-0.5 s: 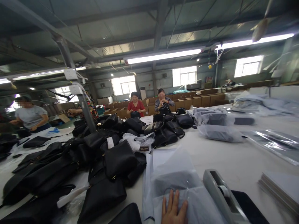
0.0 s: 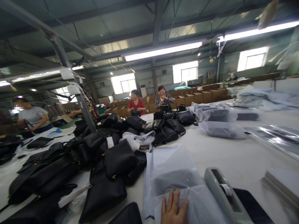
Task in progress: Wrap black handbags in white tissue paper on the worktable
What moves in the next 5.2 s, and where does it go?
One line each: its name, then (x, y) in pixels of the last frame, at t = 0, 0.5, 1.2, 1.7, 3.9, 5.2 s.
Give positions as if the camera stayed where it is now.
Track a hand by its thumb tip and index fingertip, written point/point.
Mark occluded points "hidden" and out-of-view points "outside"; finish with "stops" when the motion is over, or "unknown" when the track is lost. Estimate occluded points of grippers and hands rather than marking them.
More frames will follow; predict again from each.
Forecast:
handbag wrapped in white tissue: (178, 190) (178, 190) (178, 190) (178, 190) (175, 188) (206, 130)
left hand: (190, 215)/(187, 201) (184, 214)/(187, 200) (166, 200)/(175, 185) (165, 194)/(158, 175) (158, 204)/(150, 185) (164, 155)/(158, 146)

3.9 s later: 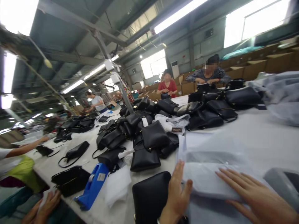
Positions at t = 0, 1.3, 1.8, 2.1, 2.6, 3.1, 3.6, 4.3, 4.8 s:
handbag wrapped in white tissue: (213, 174) (289, 114) hidden hidden hidden hidden hidden hidden hidden
black handbag with gold charm and tag: (150, 197) (150, 197) (150, 197) (150, 197) (150, 206) (153, 186) (147, 184) (139, 188) (139, 189)
left hand: (190, 180)/(182, 163) (200, 139)/(193, 129) (192, 168)/(191, 158) (150, 177)/(147, 168) (136, 205)/(132, 196) (143, 203)/(139, 180) (144, 196)/(135, 183) (137, 213)/(137, 200) (128, 204)/(131, 197)

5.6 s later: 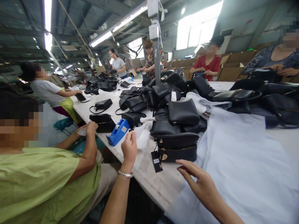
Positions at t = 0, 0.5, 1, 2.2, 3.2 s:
small white tissue sheet: (140, 136) (192, 164) (181, 171) (166, 167) (161, 166)
left hand: (134, 135)/(135, 133) (160, 159)/(160, 156) (163, 158)/(158, 153) (166, 163)/(165, 162) (160, 164)/(163, 162)
right hand: (181, 169)/(177, 161) (196, 169)/(191, 161) (181, 165)/(180, 169) (175, 158)/(168, 163) (162, 161)/(163, 167)

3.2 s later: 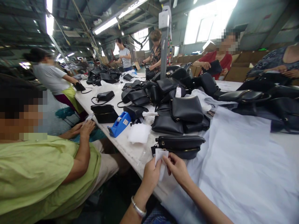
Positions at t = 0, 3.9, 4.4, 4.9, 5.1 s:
right hand: (163, 156)/(164, 161) outside outside outside (219, 189)/(214, 189)

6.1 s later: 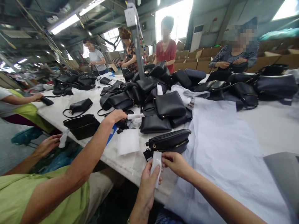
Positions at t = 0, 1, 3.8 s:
left hand: (160, 164)/(158, 159) (163, 162)/(149, 152) (162, 174)/(157, 170)
right hand: (162, 160)/(157, 160) (153, 156)/(154, 163) (288, 211)/(278, 208)

